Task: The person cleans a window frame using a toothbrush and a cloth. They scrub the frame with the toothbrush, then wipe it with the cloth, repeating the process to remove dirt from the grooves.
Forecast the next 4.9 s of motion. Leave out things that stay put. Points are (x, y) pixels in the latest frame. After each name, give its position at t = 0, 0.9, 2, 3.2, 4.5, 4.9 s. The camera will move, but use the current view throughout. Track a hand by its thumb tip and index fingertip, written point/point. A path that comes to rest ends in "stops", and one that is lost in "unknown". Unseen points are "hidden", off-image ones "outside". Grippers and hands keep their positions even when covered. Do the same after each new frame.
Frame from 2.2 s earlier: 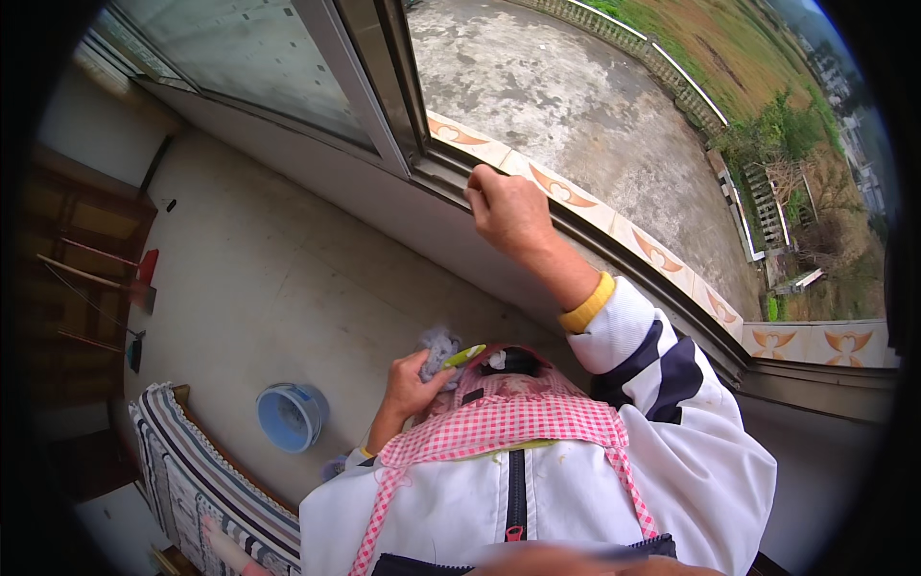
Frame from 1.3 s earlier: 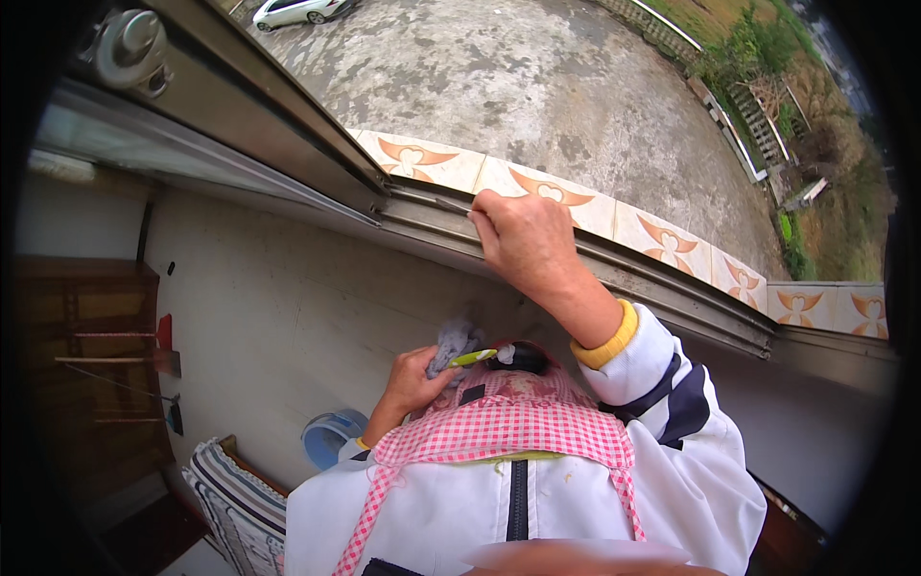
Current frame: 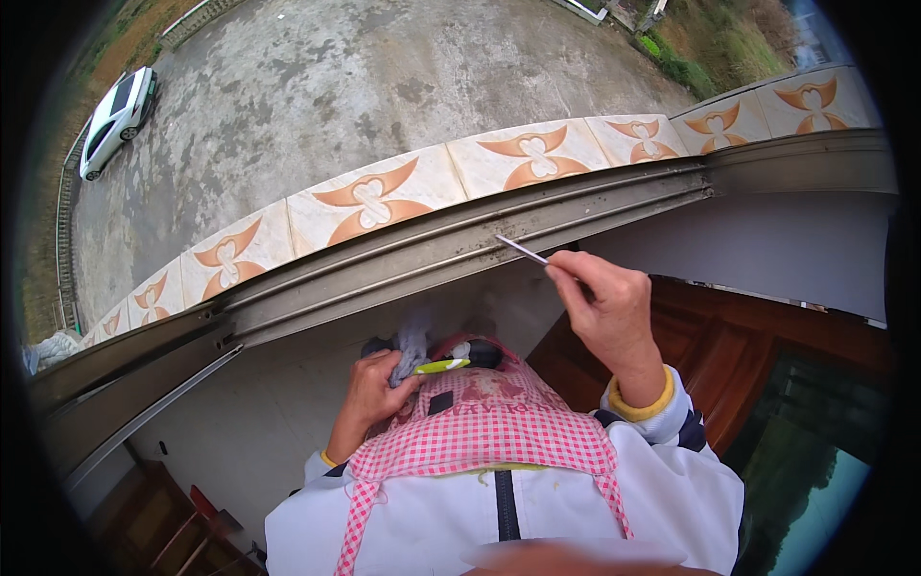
green and white toothbrush: (439, 366) hidden hidden (443, 348) (660, 290) (670, 304)
grey cloth: (404, 350) hidden hidden (412, 340) (501, 388) (361, 284)
thin metal spoon-like tool: (532, 255) (587, 209) (560, 227) (683, 265) (693, 258) (701, 262)
left hand: (422, 379)/(403, 369) (393, 370)/(394, 349) (390, 373)/(390, 358) (423, 355)/(416, 329) (477, 457)/(438, 374) (351, 243)/(324, 220)
right hand: (561, 267)/(563, 260) (613, 203)/(612, 193) (591, 221)/(587, 210) (692, 279)/(690, 284) (689, 272)/(674, 278) (697, 281)/(684, 289)

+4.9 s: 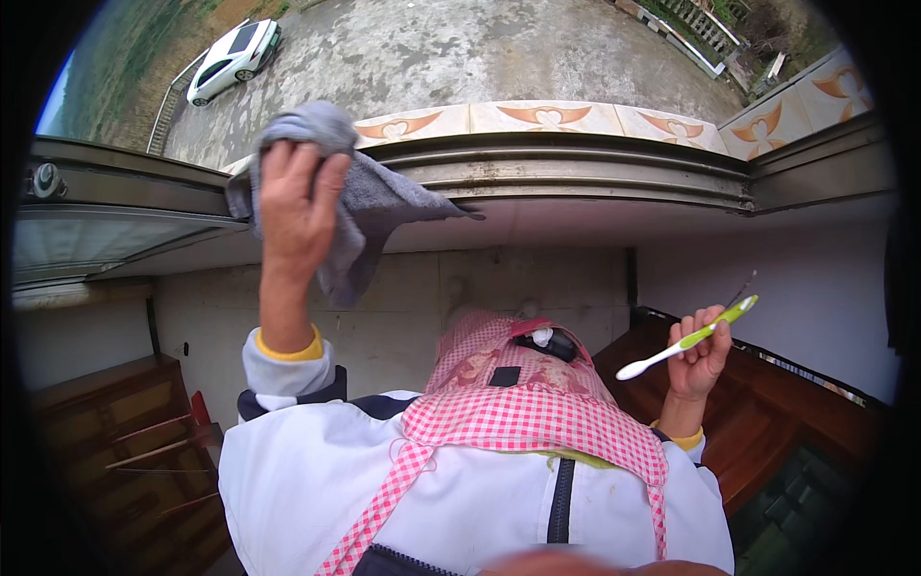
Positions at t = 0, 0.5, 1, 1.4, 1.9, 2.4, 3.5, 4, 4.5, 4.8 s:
green and white toothbrush: (688, 341) (671, 324) (686, 305) (692, 301) (673, 316) (653, 269) (638, 160) (647, 163) (644, 142) (610, 146)
grey cloth: (343, 194) (330, 167) (326, 183) stops
thin metal spoon-like tool: (735, 298) (712, 281) (698, 279) (712, 276) (756, 320) hidden (661, 348) (676, 348) (689, 344) (687, 330)
left hand: (345, 160)/(336, 142) (375, 170)/(367, 159) (623, 282)/(633, 262) (638, 333)/(645, 314) (632, 291)/(632, 283) (653, 271)/(646, 282) (614, 168)/(638, 156) (628, 172)/(645, 158) (629, 153)/(635, 140) (587, 156)/(606, 140)
right hand: (725, 320)/(709, 328) (699, 307)/(683, 313) (680, 303)/(669, 302) (687, 294)/(685, 297) (742, 361)/(724, 324) (618, 350)/(636, 352) (665, 359)/(664, 351) (678, 359)/(676, 353) (692, 356)/(689, 351) (691, 341)/(686, 337)

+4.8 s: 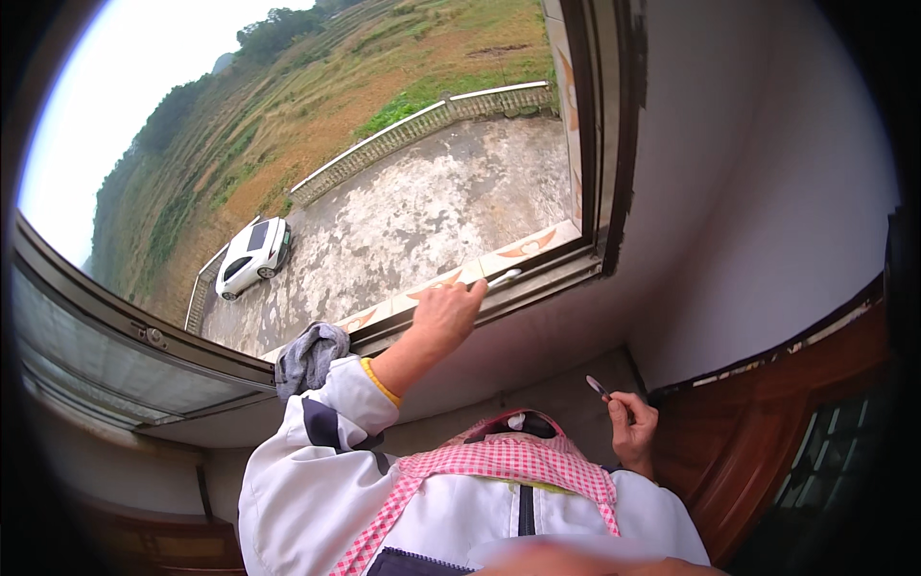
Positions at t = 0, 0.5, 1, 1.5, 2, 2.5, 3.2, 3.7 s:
green and white toothbrush: (481, 288) (523, 268) (526, 277) (514, 261) (520, 275) (551, 259) (559, 278) (556, 272)
thin metal spoon-like tool: (604, 393) (605, 381) (608, 377) (634, 359) (652, 349) (647, 346) (653, 361) (650, 359)
left hand: (464, 304)/(478, 285) (506, 285)/(511, 272) (513, 295)/(514, 283) (496, 277)/(513, 255) (504, 289)/(515, 277) (544, 263)/(549, 258) (543, 294)/(557, 270) (544, 284)/(551, 269)
right hand: (611, 400)/(609, 399) (610, 389)/(609, 388) (614, 385)/(614, 384) (646, 366)/(644, 363) (662, 355)/(660, 349) (657, 354)/(655, 346) (661, 370)/(661, 361) (659, 367)/(659, 359)

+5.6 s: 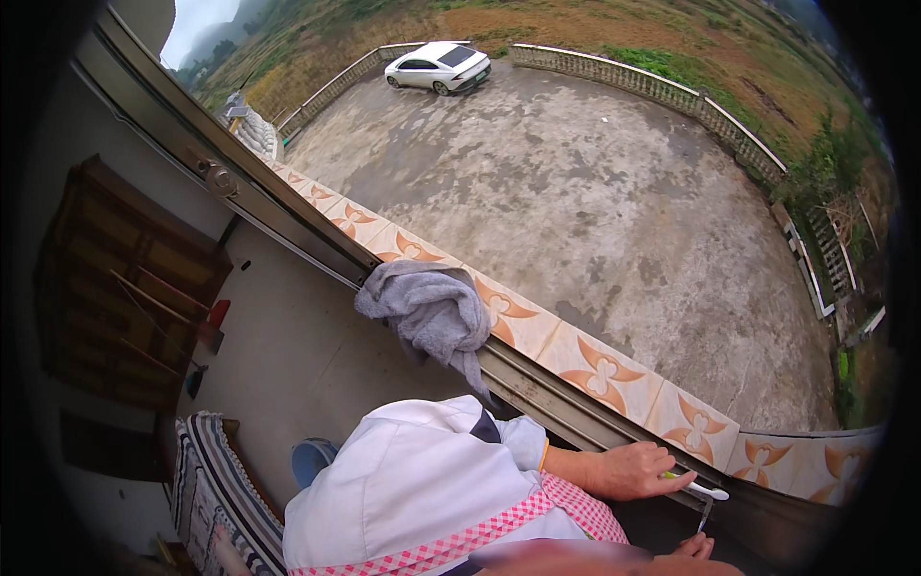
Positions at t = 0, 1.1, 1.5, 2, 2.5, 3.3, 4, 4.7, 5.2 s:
green and white toothbrush: (684, 484) (682, 481) (681, 472) (684, 467) (684, 471) (686, 471) (685, 468) (689, 462) (677, 506)
thin metal spoon-like tool: (704, 520) (712, 521) (699, 541) (709, 513) (704, 520) (705, 518) (703, 521) (700, 539) (686, 532)
left hand: (657, 485)/(692, 471) (657, 485)/(694, 471) (644, 470)/(687, 463) (647, 461)/(690, 459) (649, 465)/(692, 462) (649, 466)/(693, 462) (648, 463)/(692, 460) (666, 461)/(692, 456) (663, 505)/(683, 500)
right hand: (706, 532)/(691, 537) (709, 530)/(701, 538) (698, 545)/(680, 558) (713, 508)/(697, 524) (714, 508)/(697, 523) (719, 502)/(699, 518) (715, 504)/(694, 518) (714, 552)/(682, 559) (701, 536)/(680, 543)

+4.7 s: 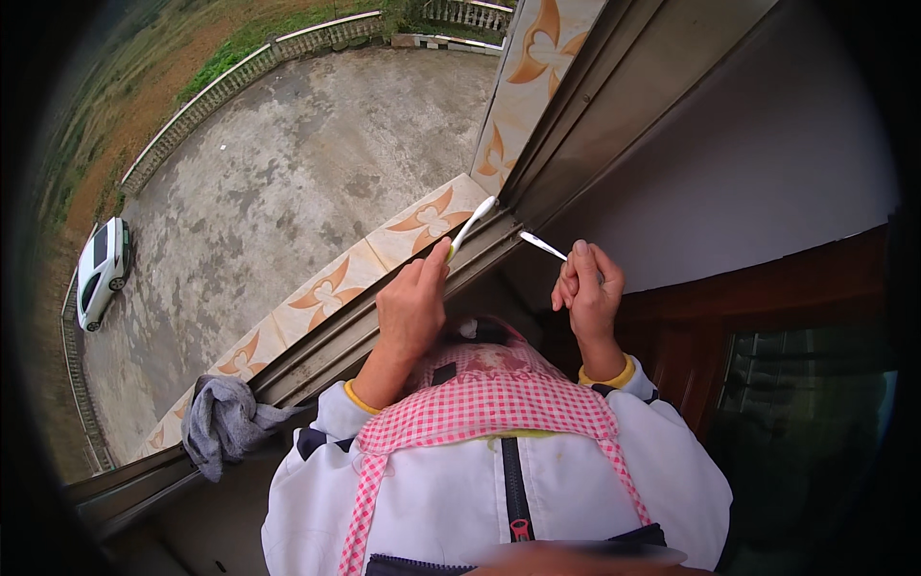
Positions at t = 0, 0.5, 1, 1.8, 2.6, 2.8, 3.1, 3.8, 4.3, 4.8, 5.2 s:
green and white toothbrush: (456, 243) (502, 268) (523, 279) (530, 282) (525, 268) (543, 281) (541, 280) (567, 289) (588, 316) (595, 319) (601, 321)
thin metal spoon-like tool: (555, 252) (545, 263) (584, 265) (573, 269) (545, 298) (548, 307) (550, 294) (566, 306) (469, 239) (484, 216) (483, 217)
left hand: (444, 267)/(449, 239) (493, 283)/(499, 259) (508, 302)/(514, 277) (517, 305)/(524, 278) (514, 292)/(522, 262) (532, 308)/(541, 281) (535, 310)/(533, 297) (545, 316)/(543, 309) (458, 264)/(462, 243) (468, 241)/(474, 225) (469, 237)/(474, 223)
right hand: (581, 239)/(572, 276) (557, 248)/(557, 272) (562, 251)/(565, 259) (572, 261)/(566, 268) (559, 285)/(563, 300) (563, 284)/(567, 305) (584, 264)/(565, 289) (577, 272)/(550, 281) (599, 292)/(585, 315) unknown

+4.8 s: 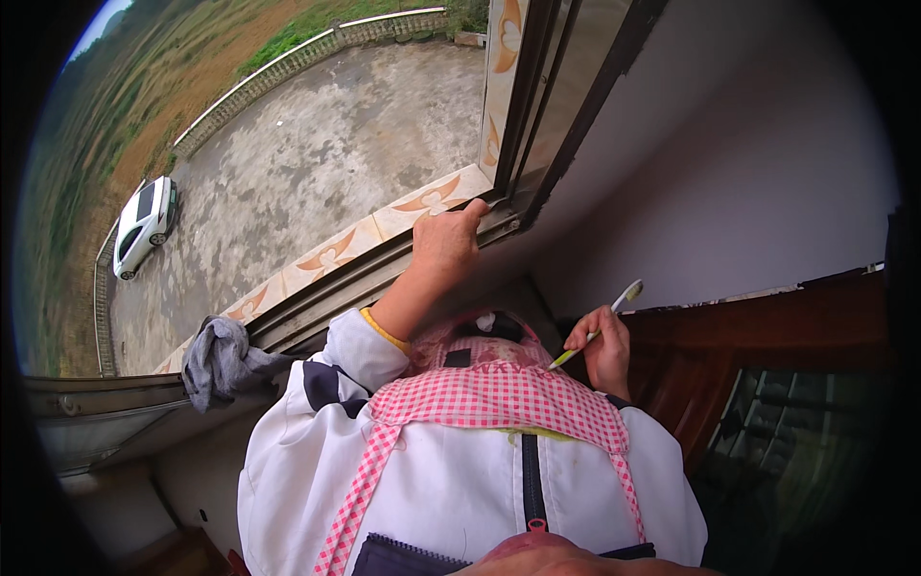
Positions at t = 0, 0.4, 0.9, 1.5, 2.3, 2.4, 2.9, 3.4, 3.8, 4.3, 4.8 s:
green and white toothbrush: (591, 326) (597, 329) (606, 324) (606, 310) (589, 319) (591, 318) (595, 321) (593, 328) stops
thin metal spoon-like tool: (489, 206) (489, 207) (500, 212) (501, 217) (487, 225) (488, 223) (481, 224) (485, 234) (484, 222) (494, 230) (492, 232)
left hand: (471, 228)/(479, 214) (472, 225)/(480, 212) (482, 237)/(489, 218) (489, 224)/(494, 215) (474, 230)/(479, 220) (474, 231)/(478, 221) (468, 231)/(473, 222) (460, 245)/(468, 232) (463, 234)/(472, 222) (466, 253)/(487, 231) (471, 251)/(483, 231)

